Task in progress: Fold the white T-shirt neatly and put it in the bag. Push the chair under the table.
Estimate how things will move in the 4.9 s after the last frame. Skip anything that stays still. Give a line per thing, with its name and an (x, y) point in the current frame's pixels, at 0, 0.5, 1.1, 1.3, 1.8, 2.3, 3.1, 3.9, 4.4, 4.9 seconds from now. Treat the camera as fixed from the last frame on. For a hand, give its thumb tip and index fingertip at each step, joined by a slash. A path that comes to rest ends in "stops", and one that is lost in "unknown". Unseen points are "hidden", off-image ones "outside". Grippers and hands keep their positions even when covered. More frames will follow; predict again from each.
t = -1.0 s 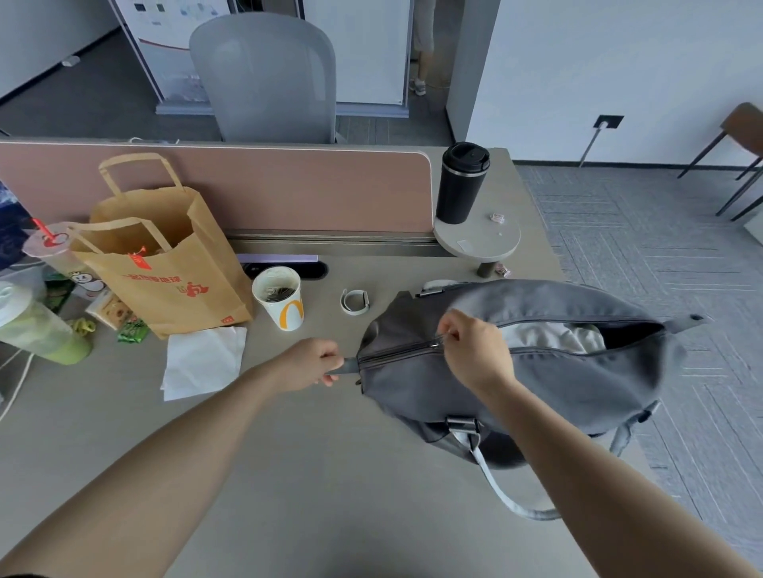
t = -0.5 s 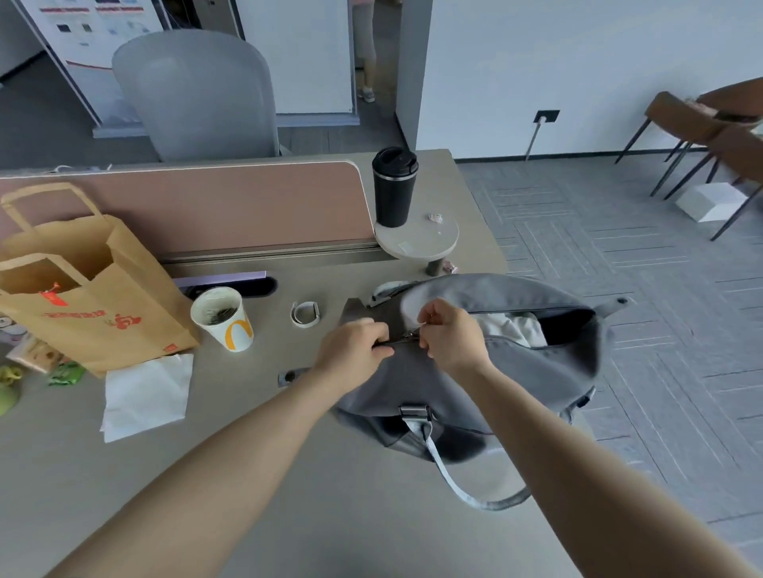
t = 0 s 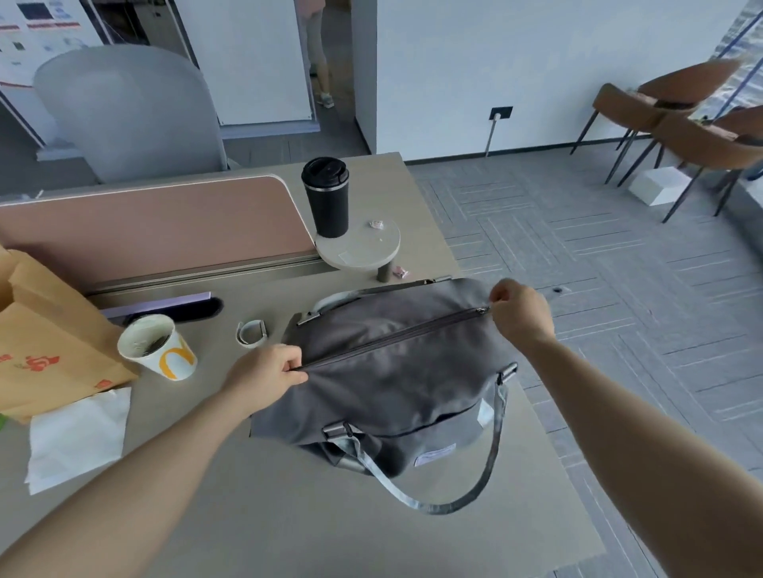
gray duffel bag: (393, 372) (407, 368) (338, 517) stops
left hand: (304, 377)/(288, 376) (306, 377)/(288, 377) (341, 348)/(334, 350) (323, 366)/(316, 362) outside unknown
right hand: (507, 311)/(490, 302) (565, 297)/(555, 294) (391, 336)/(386, 342) (364, 355)/(362, 365) outside unknown

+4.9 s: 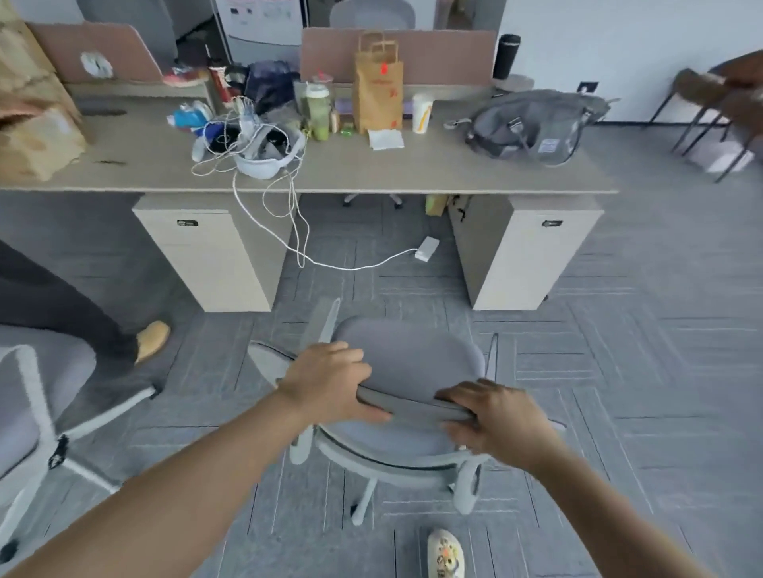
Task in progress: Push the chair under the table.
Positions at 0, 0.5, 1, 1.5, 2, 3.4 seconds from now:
gray mesh-back office chair: (399, 411) (393, 379) (378, 337) (388, 296) (392, 270) (395, 248)
left hand: (390, 415)/(343, 389) (412, 354)/(366, 338) (394, 278)/(356, 264) (389, 209)/(362, 203) (407, 173)/(380, 172) (412, 139)/(389, 136)
right hand: (447, 421)/(434, 399) (455, 347)/(442, 330) (429, 271)/(422, 263) (422, 208)/(418, 205) (435, 167)/(429, 171) (434, 140)/(435, 139)

